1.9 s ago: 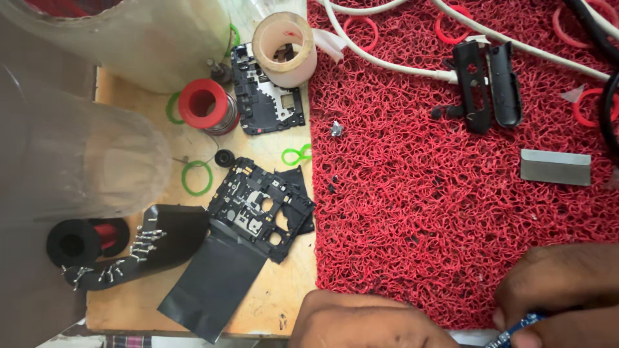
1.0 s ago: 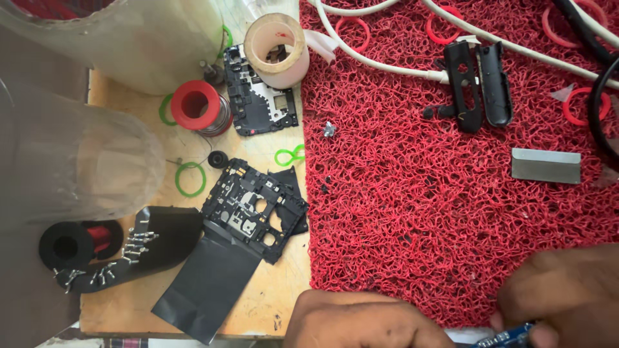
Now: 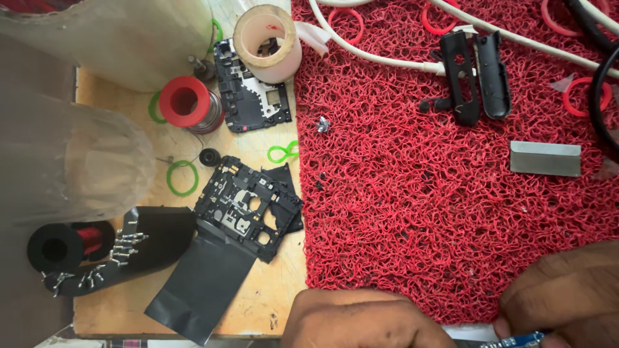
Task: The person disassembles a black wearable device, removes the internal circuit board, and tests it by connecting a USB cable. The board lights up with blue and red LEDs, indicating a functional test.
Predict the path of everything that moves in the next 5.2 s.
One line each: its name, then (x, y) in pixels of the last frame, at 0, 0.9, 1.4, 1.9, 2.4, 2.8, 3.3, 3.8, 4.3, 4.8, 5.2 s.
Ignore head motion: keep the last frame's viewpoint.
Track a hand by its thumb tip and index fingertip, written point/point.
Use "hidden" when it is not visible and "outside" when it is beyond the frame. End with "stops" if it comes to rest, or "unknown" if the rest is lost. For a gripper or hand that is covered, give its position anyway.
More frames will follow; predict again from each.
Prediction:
narrow blue circuit board: (516, 341) (497, 344) (497, 346) (490, 347) (485, 320) (492, 308) (494, 311) (497, 320) (491, 324) (499, 320) (496, 310)
left hand: outside outside outside outside outside/(448, 327) (455, 340)/(453, 340) (450, 343)/outside outside outside outside (456, 341)/outside
right hand: (521, 336)/(520, 333) (514, 338)/(524, 337) (511, 338)/(510, 330) (515, 343)/(504, 326) (527, 302)/(512, 286) (545, 298)/(498, 269) (596, 268)/(572, 209) (510, 347)/(510, 327) (508, 345)/(511, 331) (568, 298)/(574, 287) (587, 305)/(572, 271)

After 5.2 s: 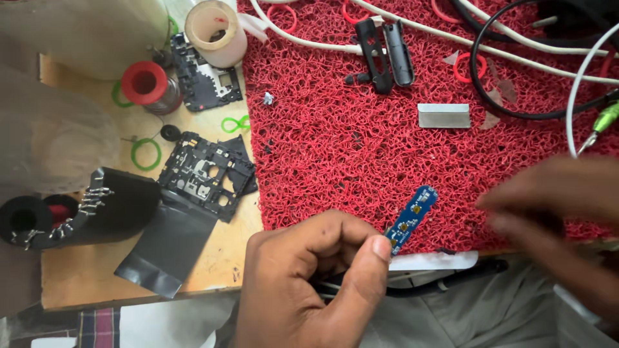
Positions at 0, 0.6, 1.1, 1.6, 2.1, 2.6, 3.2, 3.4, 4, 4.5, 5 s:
narrow blue circuit board: (411, 218) (412, 212) (411, 214) (419, 218) (426, 216) (425, 215) (422, 214) (422, 215) (419, 221) (418, 212) (422, 210)
small black oval button piece: (446, 250) (488, 145) (452, 128) stops
left hand: (383, 247)/(379, 260) (381, 240)/(377, 257) (391, 244)/(380, 261) (397, 249)/(381, 263) (402, 250)/(384, 259) (403, 248)/(381, 257) (399, 247)/(380, 253) (398, 247)/(382, 251) (396, 251)/(378, 257) (392, 240)/(380, 241) (397, 239)/(386, 238)
right hand: (500, 226)/(487, 202) (498, 162)/(495, 142) (429, 247)/(405, 214) (438, 234)/(414, 207) (442, 227)/(425, 213) (440, 224)/(430, 213) (512, 95)/(507, 66) (481, 93)/(482, 60) (439, 73)/(417, 27) (476, 72)/(428, 89) (475, 73)/(487, 38)

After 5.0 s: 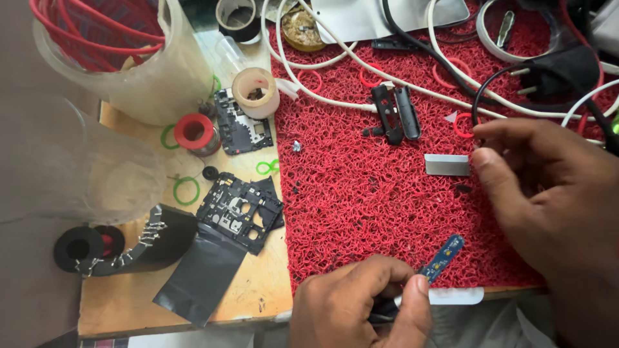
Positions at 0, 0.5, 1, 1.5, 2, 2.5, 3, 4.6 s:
black casing half with button holes: (387, 114) (387, 114) (387, 114) (383, 111) (388, 105) (389, 106) (381, 121) (368, 150)
solid black casing half shell: (407, 113) (407, 113) (408, 108) (406, 106) (410, 88) (421, 97) stops
left hand: (420, 284)/(409, 284) (427, 293)/(415, 288) (427, 293)/(414, 291) (423, 290)/(408, 286) (425, 289)/(411, 286) (425, 287)/(412, 288) (423, 286)/(412, 288) (412, 231)/(399, 234)
right hand: (476, 151)/(483, 127) (395, 172)/(395, 125) (407, 159)/(415, 133) (412, 167)/(393, 135) (394, 151)/(413, 120) (410, 136)/(419, 123) (400, 140)/(410, 118) (379, 165)/(376, 144)

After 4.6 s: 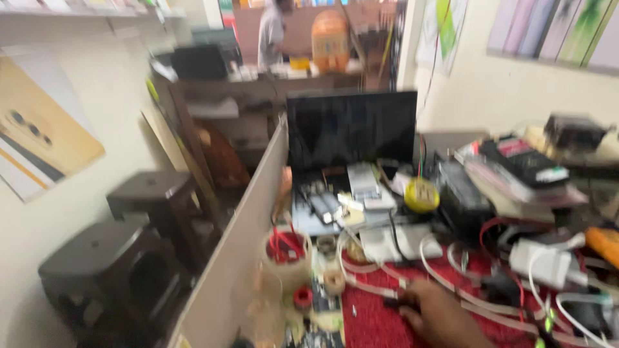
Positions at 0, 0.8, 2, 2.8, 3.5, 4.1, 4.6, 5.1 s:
black casing half with button holes: (395, 303) (406, 286) (465, 341) outside outside (485, 347) (461, 317) (461, 317)
left hand: (421, 339)/(415, 346) outside outside outside outside outside outside outside
right hand: (401, 309)/(399, 296) (406, 296)/(403, 281) outside/(465, 340) outside outside (492, 347)/(481, 333) outside/(460, 340) outside

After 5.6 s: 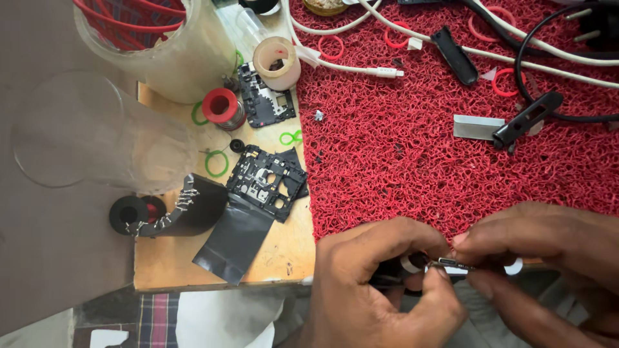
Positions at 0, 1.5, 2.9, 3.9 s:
narrow blue circuit board: (455, 264) (463, 260) (463, 254) (454, 252)
left hand: (441, 276)/(440, 257) (444, 275)/(434, 264) (433, 263)/(428, 260) (430, 267)/(421, 266)
right hand: (478, 280)/(465, 238) (477, 275)/(463, 232) (468, 272)/(450, 241) (456, 268)/(451, 246)

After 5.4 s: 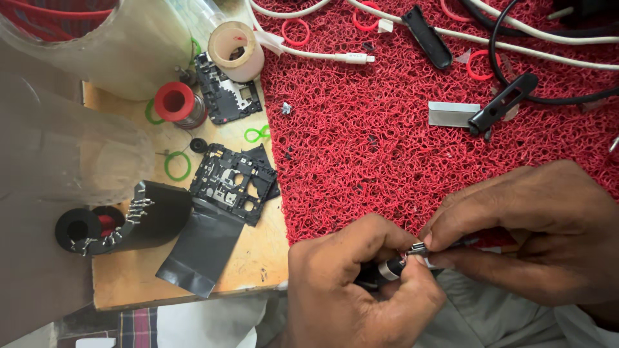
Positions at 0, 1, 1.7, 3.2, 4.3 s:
narrow blue circuit board: (445, 246) (442, 247) (442, 247) (443, 247) (432, 226)
left hand: (419, 261)/(408, 259) (419, 265)/(407, 259) (417, 262)/(407, 260) (420, 265)/(408, 259) (413, 241)/(400, 235)
right hand: (441, 262)/(438, 240) (443, 265)/(439, 240) (439, 260)/(437, 240) (441, 263)/(438, 241) (434, 233)/(426, 208)

